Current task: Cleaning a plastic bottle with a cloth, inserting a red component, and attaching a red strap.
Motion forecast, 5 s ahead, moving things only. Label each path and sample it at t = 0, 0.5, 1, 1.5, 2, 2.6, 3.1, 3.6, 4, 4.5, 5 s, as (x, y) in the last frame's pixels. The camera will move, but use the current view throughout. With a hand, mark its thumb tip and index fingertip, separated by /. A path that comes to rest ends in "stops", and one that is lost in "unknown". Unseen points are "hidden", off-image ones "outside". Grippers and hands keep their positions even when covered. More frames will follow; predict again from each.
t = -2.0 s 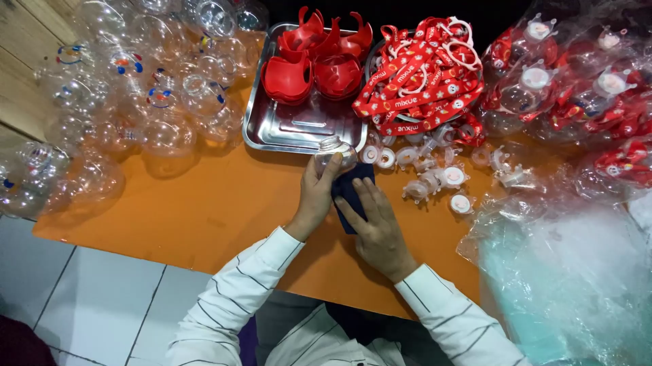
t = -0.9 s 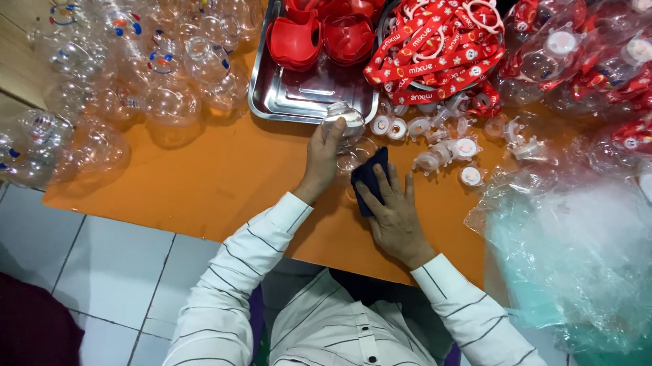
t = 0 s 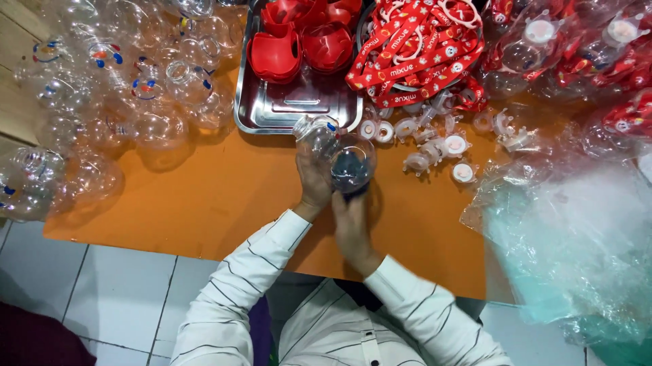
clear snowman-shaped plastic bottle: (338, 153) (346, 161) (363, 161) (377, 180) (378, 191) (357, 206) (368, 188) (370, 191) (378, 205) (379, 182) (360, 168)
navy blue cloth: (350, 175) (386, 165) (362, 183) (403, 152) (402, 153) (390, 178) (393, 155) (384, 158) (389, 158) (395, 158) (370, 150)
left hand: (301, 145)/(322, 130) (316, 145)/(340, 135) (348, 144)/(358, 128) (365, 169)/(372, 140) (362, 173)/(383, 143) (354, 166)/(368, 173) (356, 163)/(371, 147) (360, 175)/(371, 146) (370, 201)/(377, 152) (355, 179)/(358, 142) (348, 168)/(362, 153)
right hand: (338, 196)/(351, 163) (360, 192)/(391, 158) (354, 211)/(346, 178) (368, 177)/(390, 145) (375, 191)/(385, 159) (372, 205)/(368, 180) (378, 200)/(374, 160) (362, 199)/(365, 165) (360, 170)/(391, 192) (411, 134)/(391, 136) (353, 184)/(362, 146)

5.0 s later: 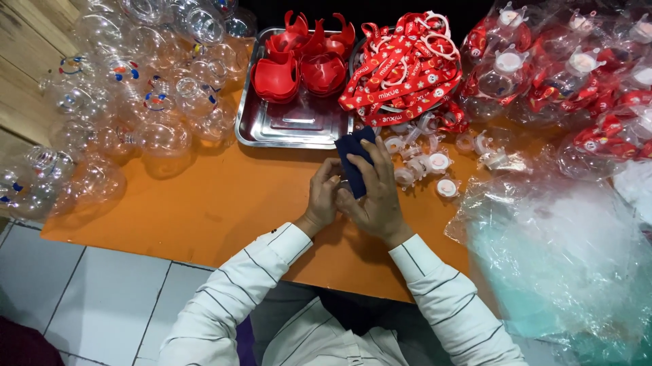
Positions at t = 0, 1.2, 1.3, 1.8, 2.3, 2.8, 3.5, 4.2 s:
clear snowman-shaped plastic bottle: (348, 178) (353, 173) (349, 172) (345, 172) (359, 166) (342, 169) (346, 166) (347, 166)
navy blue cloth: (356, 158) (372, 175) (371, 176) (375, 174) (358, 179) (373, 175) (368, 179) (365, 180)
left hand: (337, 177)/(351, 165) (334, 171)/(346, 160) (328, 169)/(343, 159) (324, 166)/(344, 153) (340, 174)/(347, 160) (315, 166)/(337, 155) (337, 179)/(337, 158) (329, 172)/(339, 157)
right hand: (339, 189)/(349, 154) (360, 181)/(359, 173) (365, 182)/(363, 169) (373, 180)/(370, 167) (341, 192)/(349, 169) (358, 194)/(367, 163) (345, 196)/(370, 170) (341, 201)/(359, 168)

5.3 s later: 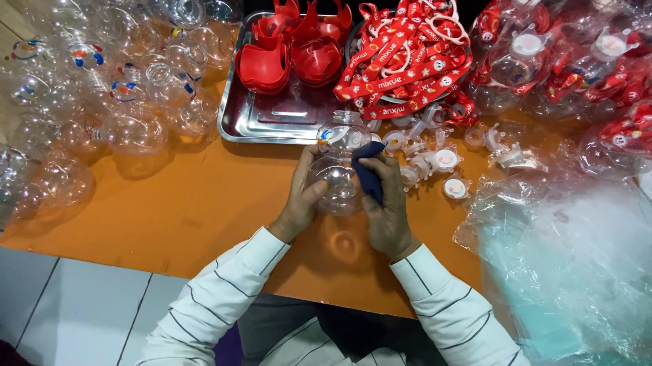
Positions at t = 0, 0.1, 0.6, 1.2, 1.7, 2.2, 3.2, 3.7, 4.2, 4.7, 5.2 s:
clear snowman-shaped plastic bottle: (339, 168) (337, 170) (340, 170) (339, 167) (331, 175) (335, 172) (323, 160) (325, 161) (324, 166) (329, 175) (331, 179)
navy blue cloth: (368, 171) (366, 169) (372, 165) (365, 170) (366, 170) (365, 164) (350, 162) (346, 176) (342, 182) (357, 176) (358, 177)
left hand: (326, 184)/(329, 151) (316, 182)/(329, 151) (319, 172)/(334, 153) (323, 156)/(332, 152) (313, 156)/(324, 142) (337, 168)/(333, 140) (317, 157)/(305, 132) (320, 160)/(310, 136) (325, 165)/(306, 143) (318, 167)/(310, 144) (312, 167)/(310, 143)
right hand: (368, 194)/(363, 160) (374, 189)/(364, 163) (377, 178)/(366, 161) (360, 190)/(361, 166) (353, 188)/(361, 162) (361, 181)/(365, 159) (329, 197)/(346, 158) (339, 194)/(344, 183) (330, 199)/(336, 177) (353, 184)/(350, 168) (337, 199)/(349, 169)

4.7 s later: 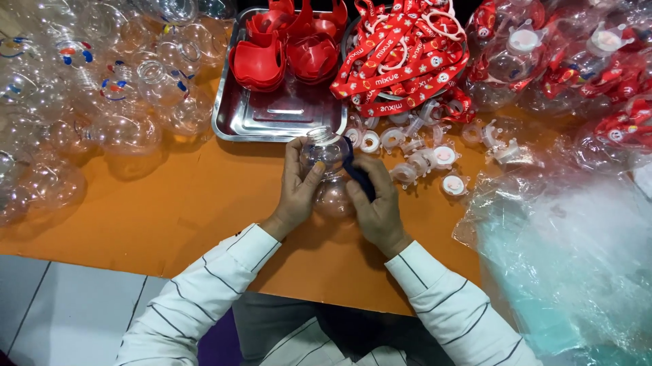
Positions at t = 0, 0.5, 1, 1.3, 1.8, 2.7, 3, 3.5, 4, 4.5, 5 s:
clear snowman-shaped plastic bottle: (329, 173) (331, 176) (347, 170) (331, 178) (336, 167) (323, 156) (304, 145) (327, 170) (330, 175) (335, 165) (322, 163)
navy blue cloth: (358, 173) (359, 174) (368, 167) (355, 177) (350, 175) (327, 168) (334, 167) (351, 169) (354, 176) (361, 167) (352, 197)
left hand: (317, 164)/(309, 141) (311, 164)/(310, 140) (323, 161)/(328, 136) (317, 163)/(324, 136) (314, 151)/(323, 133) (306, 150)/(312, 134) (272, 136)/(305, 126) (316, 170)/(327, 142) (328, 180)/(324, 133) (334, 189)/(325, 127) (320, 191)/(312, 130)
right hand: (353, 181)/(351, 165) (337, 197)/(350, 166) (326, 202)/(368, 163) (317, 219)/(352, 169) (319, 201)/(350, 165) (316, 199)/(317, 166) (314, 203)/(325, 163) (311, 214)/(354, 151) (310, 217)/(337, 158) (321, 196)/(351, 144) (340, 198)/(358, 208)

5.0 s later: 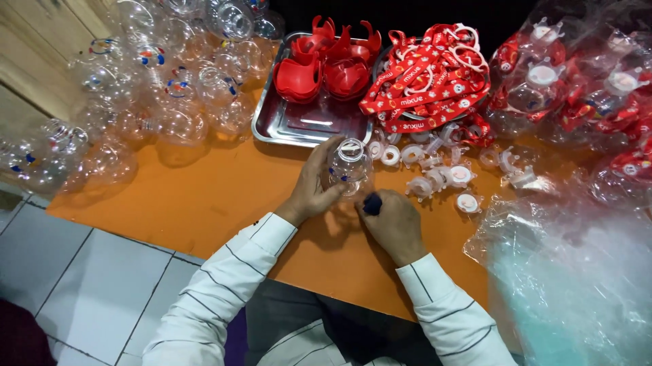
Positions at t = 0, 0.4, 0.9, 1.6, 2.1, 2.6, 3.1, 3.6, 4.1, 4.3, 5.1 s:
navy blue cloth: (373, 204) (351, 253) (353, 250) (353, 248) (392, 180) (359, 251) (380, 264) (389, 263) (393, 254) (396, 238) (393, 213)
red plastic cape-shaped shell: (297, 79) (297, 79) (301, 81) (304, 71) (259, 151) (344, 246) (370, 255) (378, 248) (385, 244) (392, 263) (388, 233)
left hand: (346, 191)/(345, 137) (319, 151)/(327, 131) (303, 101)/(303, 92) (298, 78)/(300, 77) (228, 135)/(233, 138) (334, 222)/(351, 226) (366, 229)/(398, 237) (348, 212)/(400, 233) (362, 214)/(419, 237) (363, 214)/(419, 235) (356, 200)/(415, 218)
right hand: (361, 205)/(377, 215) (329, 267)/(341, 270) (339, 257)/(366, 264) (345, 254)/(346, 255) (383, 181)/(405, 159) (334, 272)/(348, 225) (357, 284)/(358, 246) (364, 284)/(366, 245) (369, 285)/(370, 247) (393, 245)/(382, 220) (393, 220)/(384, 200)

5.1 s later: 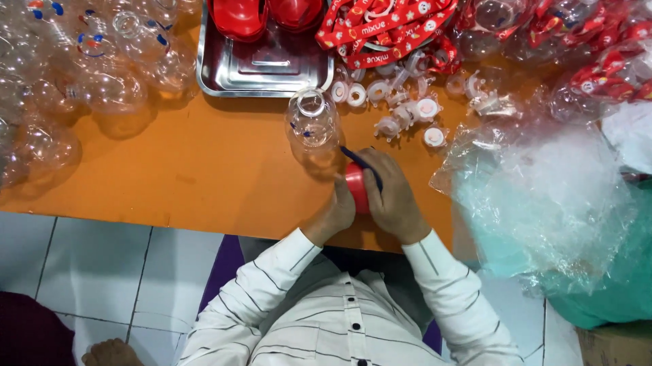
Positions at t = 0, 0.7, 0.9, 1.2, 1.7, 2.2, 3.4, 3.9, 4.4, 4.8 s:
navy blue cloth: (364, 168) (354, 162) (368, 191) (377, 178) (386, 182) (400, 182) (392, 203) (413, 200) (359, 203) (371, 183)
red plastic cape-shaped shell: (361, 187) (353, 190) (359, 177) (360, 178) (355, 181) (362, 186) (363, 201) (356, 197) stops
left hand: (326, 159)/(385, 168) (316, 168)/(371, 161) (314, 169)/(379, 161) (340, 153)/(371, 163) (338, 152)/(357, 154) (338, 156)/(359, 160) (349, 178)/(355, 172) (340, 172)/(366, 169) (347, 168)/(379, 166) (348, 167)/(372, 161)
right hand: (364, 176)/(354, 155) (356, 182)/(344, 158) (353, 225)/(351, 193) (370, 198)/(380, 164) (374, 207)/(387, 172) (406, 201)/(405, 168) (393, 192)/(385, 202) (431, 198)/(424, 187) (352, 207)/(346, 194) (374, 212)/(371, 175)

